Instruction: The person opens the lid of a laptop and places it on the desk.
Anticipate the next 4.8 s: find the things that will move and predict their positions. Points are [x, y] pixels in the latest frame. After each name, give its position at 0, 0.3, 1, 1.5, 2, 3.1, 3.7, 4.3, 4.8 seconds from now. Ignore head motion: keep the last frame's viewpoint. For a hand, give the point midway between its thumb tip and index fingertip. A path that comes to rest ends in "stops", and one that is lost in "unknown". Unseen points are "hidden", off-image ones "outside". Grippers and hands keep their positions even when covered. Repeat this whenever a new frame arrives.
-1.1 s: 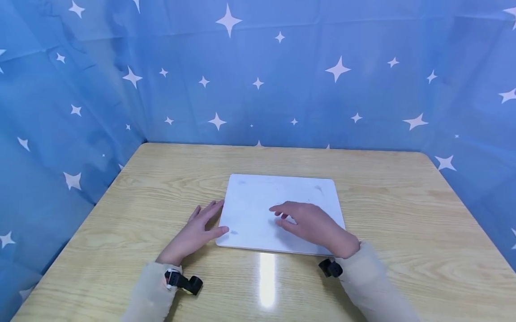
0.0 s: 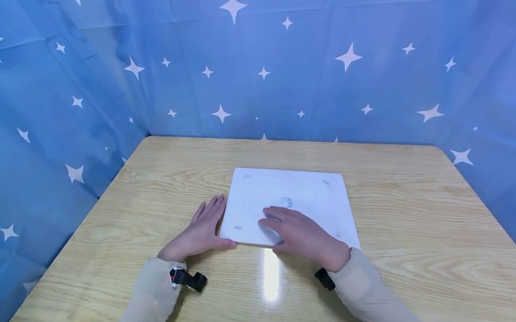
right hand: [273, 238] [274, 238] [277, 238] [284, 237] [287, 239] [290, 226] [286, 221] [283, 213] [284, 204]

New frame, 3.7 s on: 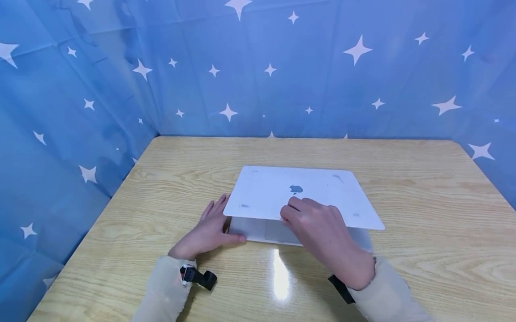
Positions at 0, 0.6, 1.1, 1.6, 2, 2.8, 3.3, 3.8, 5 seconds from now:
silver laptop: [301, 203] [300, 202] [299, 199] [299, 198] [298, 196] [296, 192] [296, 188] [295, 185] [294, 181]
right hand: [295, 220] [292, 211] [292, 202] [294, 187] [296, 172] [296, 154] [296, 143] [297, 140] [296, 135]

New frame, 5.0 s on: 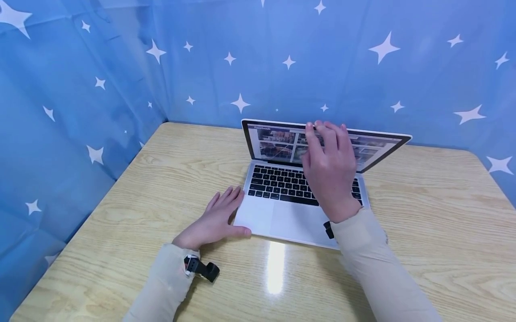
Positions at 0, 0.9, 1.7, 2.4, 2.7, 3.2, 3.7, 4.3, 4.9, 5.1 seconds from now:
right hand: [317, 132] [315, 127] [314, 121] [315, 114] [315, 113] [316, 110] [315, 106] stops

